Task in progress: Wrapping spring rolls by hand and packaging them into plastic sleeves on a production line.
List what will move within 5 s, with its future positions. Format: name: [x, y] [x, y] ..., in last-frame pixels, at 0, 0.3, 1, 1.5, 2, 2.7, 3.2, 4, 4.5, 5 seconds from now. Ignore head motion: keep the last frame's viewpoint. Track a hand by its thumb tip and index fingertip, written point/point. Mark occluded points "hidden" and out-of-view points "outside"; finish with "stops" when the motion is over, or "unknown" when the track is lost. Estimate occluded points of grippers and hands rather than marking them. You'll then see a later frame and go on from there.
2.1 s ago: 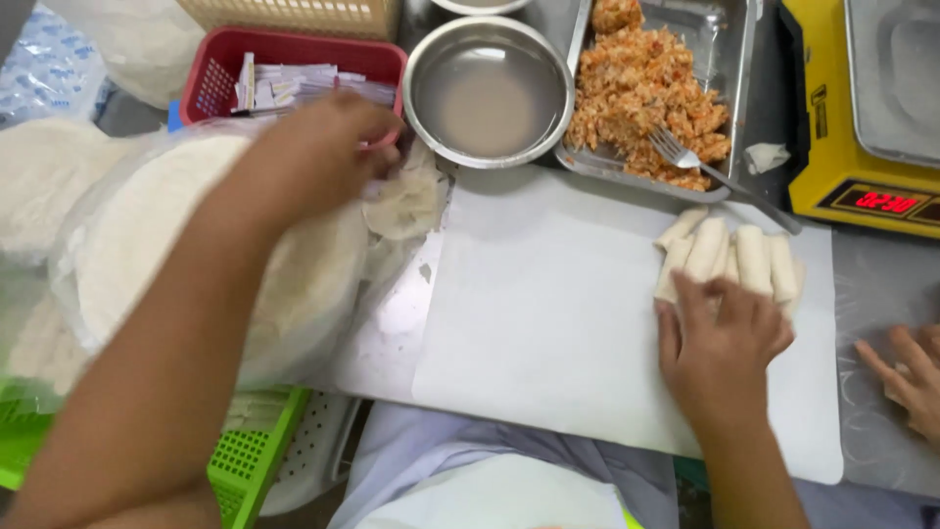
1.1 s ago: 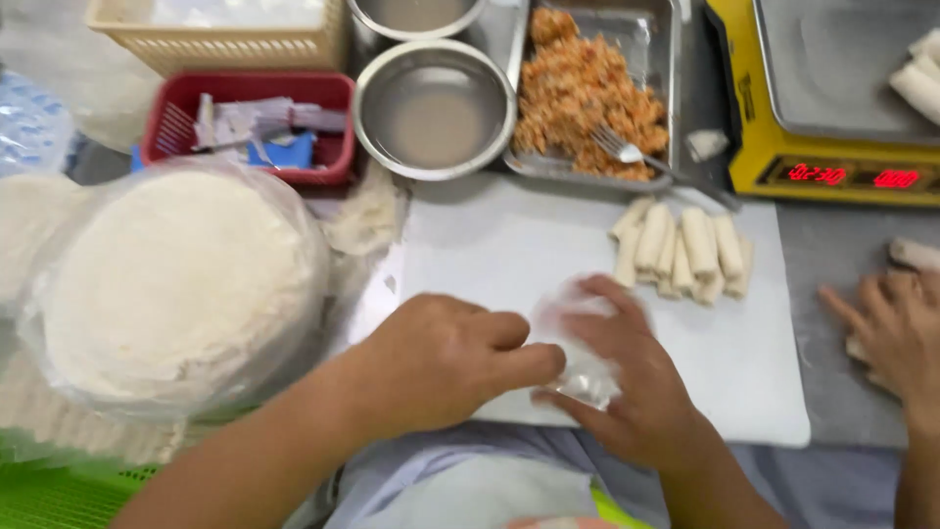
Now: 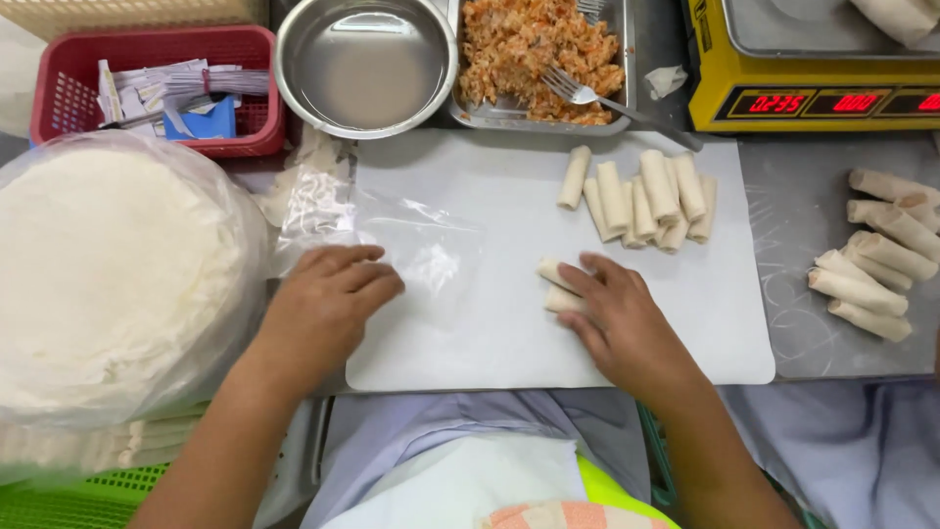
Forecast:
row of six spring rolls: [564, 288] [568, 297] [526, 318] [526, 320] [519, 322] [531, 317] [537, 305] [549, 297] [552, 293] [539, 295]
spring roll: [573, 176] [573, 176] [573, 176] [573, 176] [538, 247] [540, 298] [537, 294] [547, 299] [544, 299] [538, 291]
spring roll: [598, 209] [598, 209] [598, 209] [598, 209] [598, 209] [597, 205] [555, 284] [555, 295] [557, 295] [549, 288]
spring roll: [613, 195] [613, 195] [613, 195] [613, 195] [613, 195] [616, 189] [567, 242] [567, 279] [570, 282] [564, 277]
spring roll: [658, 184] [658, 184] [658, 184] [658, 184] [658, 184] [658, 184] [658, 184] [658, 184] [578, 242] [578, 263]
left hand: [377, 288]/[397, 289] [519, 322]/[527, 285] [499, 307]/[497, 293] [515, 302]/[515, 288] [535, 335]/[519, 275] [547, 340]/[530, 272] [555, 341]/[526, 264] [573, 328]/[551, 253] [573, 326]/[551, 264] [497, 365]/[508, 286]
right hand: [567, 315]/[560, 270] [563, 331]/[575, 302] [557, 327]/[553, 313] [567, 309]/[547, 298] [561, 284]/[549, 269] [599, 236]/[616, 220] [562, 308]/[565, 291] [578, 296]/[576, 283] [600, 269]/[591, 249] [592, 283]/[591, 263]

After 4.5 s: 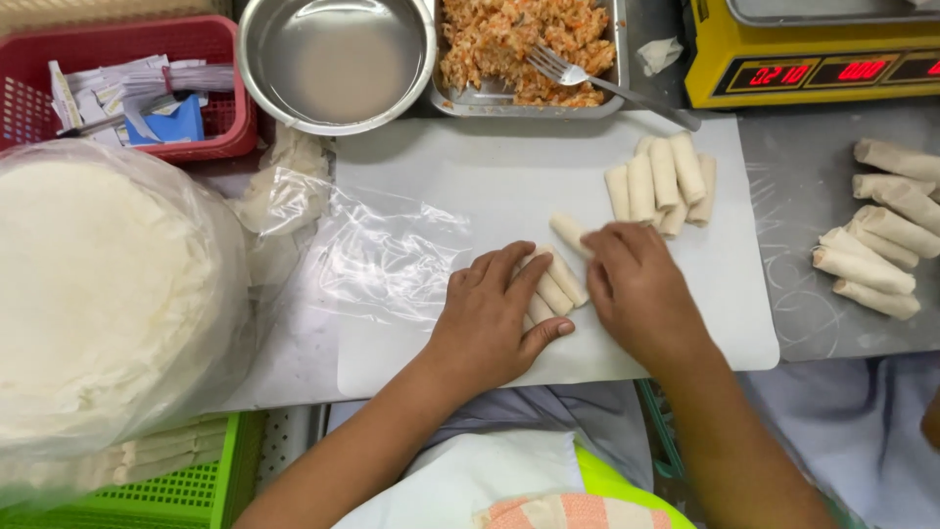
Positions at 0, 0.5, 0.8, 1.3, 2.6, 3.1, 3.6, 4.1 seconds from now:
row of six spring rolls: [548, 289] [534, 292] [530, 281] [529, 282] [517, 312] [484, 342] [462, 309] [442, 295]
spring roll: [552, 292] [545, 285] [533, 271] [531, 274] hidden hidden hidden hidden
spring roll: [566, 279] [560, 273] [527, 252] [526, 255] hidden hidden hidden hidden
spring roll: [573, 235] [573, 257] [521, 236] [516, 237] hidden hidden hidden hidden
left hand: [570, 324]/[545, 259] [493, 366]/[502, 284] [547, 342]/[512, 259] [500, 253]/[489, 209] [418, 315]/[447, 308] [435, 323]/[449, 287] [418, 345]/[412, 323] [430, 352]/[421, 329]
right hand: [596, 261]/[587, 241] [589, 277]/[587, 256] [550, 243]/[530, 234] [503, 337]/[526, 229] [506, 366]/[498, 264] [498, 401]/[466, 313] [447, 388]/[454, 302] [418, 346]/[400, 288]

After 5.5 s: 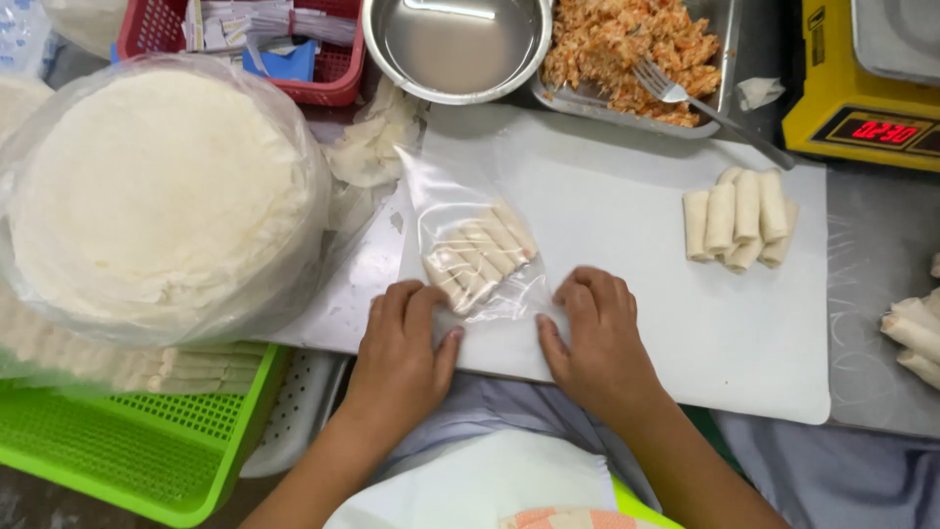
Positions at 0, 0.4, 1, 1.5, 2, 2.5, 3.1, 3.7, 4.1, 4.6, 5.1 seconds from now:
clear plastic sleeve: [470, 242] [455, 240] [453, 241] [454, 236] [476, 252] [483, 262] [477, 259] [474, 250] [474, 251] [486, 277] [502, 297]
row of six spring rolls: [479, 256] [465, 240] [454, 232] [444, 218] [456, 214] [461, 241] [454, 237] [456, 232] [450, 230] [467, 247] [470, 231]
left hand: [455, 328]/[444, 296] [461, 338]/[466, 342] [460, 367]/[467, 368] [487, 272]/[478, 234] [452, 303]/[456, 271] [498, 360]/[512, 348] [397, 256]/[396, 243] [385, 249]/[394, 239] [483, 333]/[499, 326] [454, 234]/[463, 208] [482, 294]/[504, 237]
right hand: [545, 319]/[559, 304] [452, 287]/[479, 242] [457, 258]/[482, 227] [509, 303]/[510, 265] [549, 313]/[535, 279] [498, 326]/[478, 308] [462, 282]/[464, 273] [464, 275]/[477, 278] [493, 318]/[447, 290] [493, 333]/[474, 335] [587, 395]/[554, 375]

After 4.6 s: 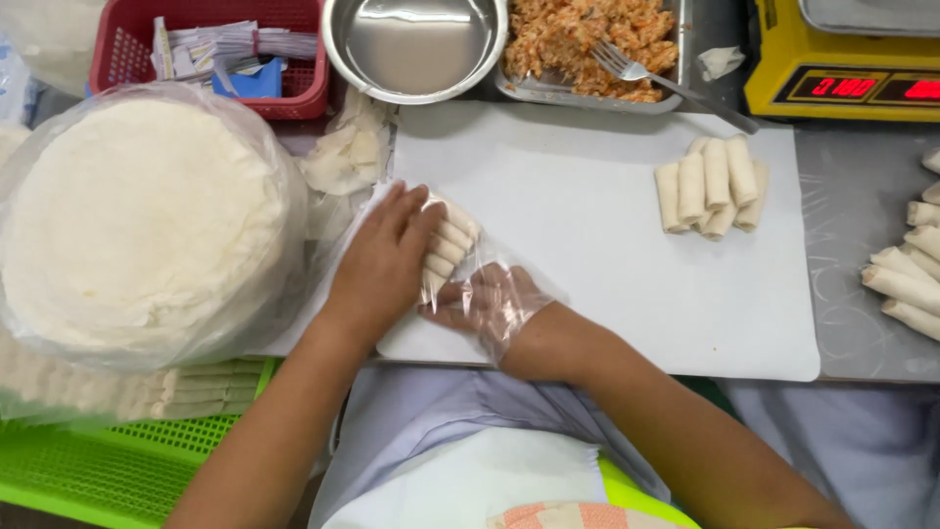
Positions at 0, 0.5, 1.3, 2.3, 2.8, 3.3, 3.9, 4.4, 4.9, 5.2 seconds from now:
clear plastic sleeve: [467, 272] [485, 292] [419, 252] [361, 231] [309, 273] [277, 299] [292, 316] [349, 269] [415, 201] [507, 254]
row of six spring rolls: [444, 244] [447, 229] [400, 207] [393, 286] [346, 303] [315, 315] [324, 317] [373, 270] [421, 220] [470, 234]
bunch of spring rolls: hidden [594, 254] [594, 254] [594, 254] [594, 254] [594, 254] [603, 251] [605, 247] [654, 247] [635, 256]
spring roll: hidden hidden [734, 170] [737, 159] [644, 182] [713, 158] [728, 156] stops
left hand: [431, 233]/[438, 207] [468, 290]/[482, 232] [452, 362]/[459, 317] [255, 226]/[242, 225] unknown
right hand: [480, 326]/[463, 330] [576, 376]/[543, 360] [706, 230]/[692, 219] [713, 223]/[723, 190] [697, 227]/[694, 196] [726, 192]/[753, 167] [641, 211]/[639, 183] [590, 271]/[595, 230] [632, 271]/[647, 215] [615, 283]/[630, 229]

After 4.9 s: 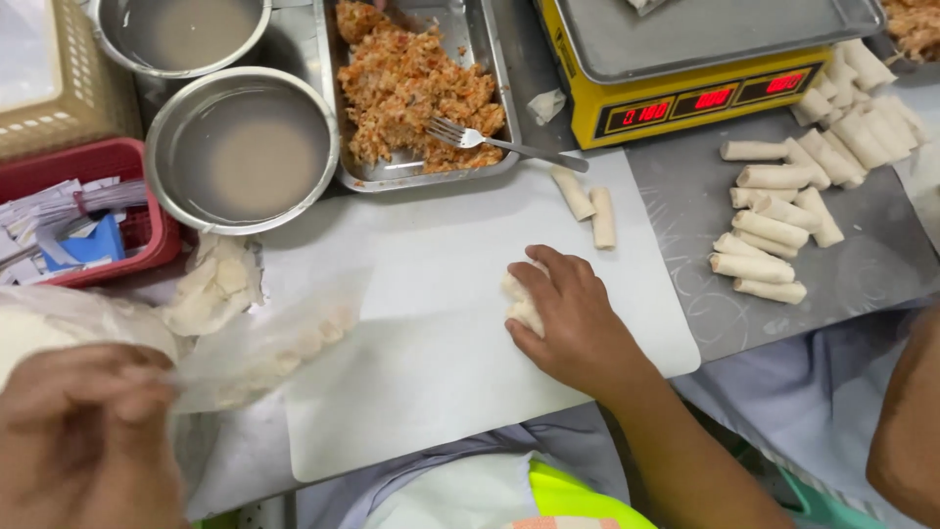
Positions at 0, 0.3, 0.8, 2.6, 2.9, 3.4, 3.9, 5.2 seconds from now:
clear plastic sleeve: [264, 353] [387, 354] [502, 265] [647, 31] stops
row of six spring rolls: [282, 360] [348, 343] [490, 319] outside stops
bunch of spring rolls: [526, 298] [516, 305] [619, 317] [631, 6] stops
spring roll: [571, 193] [571, 193] [571, 193] [571, 193] [566, 194] [691, 13] outside [721, 19]
left hand: [158, 389]/[163, 389] [441, 432]/[441, 436] [549, 43]/[516, 83] [359, 425]/[371, 410] [362, 424]/[372, 408] [357, 420]/[372, 411] [352, 415]/[365, 411] [347, 413]/[363, 409]
right hand: [512, 327]/[511, 272] [505, 337]/[505, 282] [599, 324]/[599, 268] unknown

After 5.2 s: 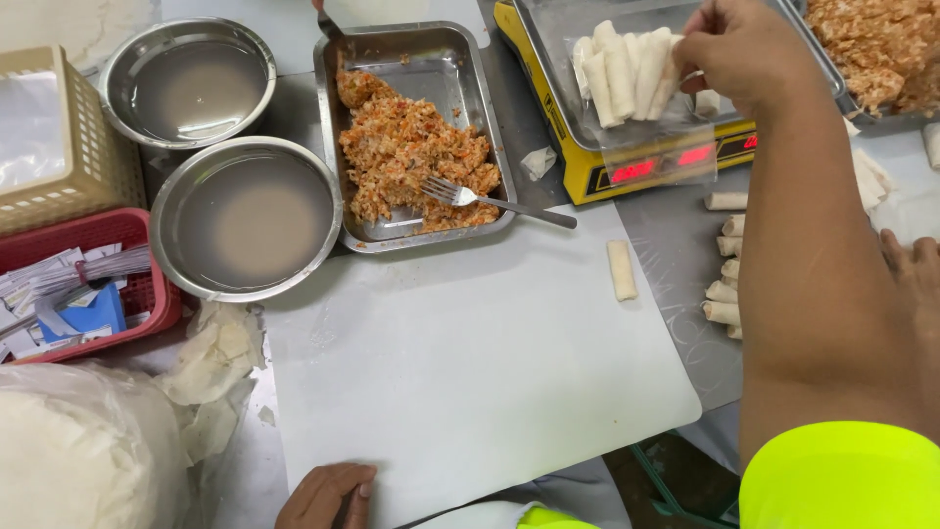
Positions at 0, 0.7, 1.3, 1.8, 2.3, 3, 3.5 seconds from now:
spring roll: [707, 100] [707, 100] [707, 100] [707, 100] [707, 100] [710, 84] [670, 26]
spring roll: [621, 270] [621, 270] [621, 270] [621, 270] [621, 264] [588, 263] [583, 249]
spring roll: hidden hidden [671, 11] [689, 81] [539, 291] [523, 299] hidden
left hand: [358, 475]/[374, 471] [354, 478]/[370, 472] [354, 478]/[371, 472] [359, 477]/[373, 471] [364, 478]/[378, 469] [527, 347]/[529, 311] [579, 293]/[600, 276]
right hand: [680, 50]/[684, 48] [599, 11]/[621, 29] outside [675, 64]/[677, 91] [609, 271]/[624, 244] [727, 69]/[733, 66] [645, 53]/[667, 16]

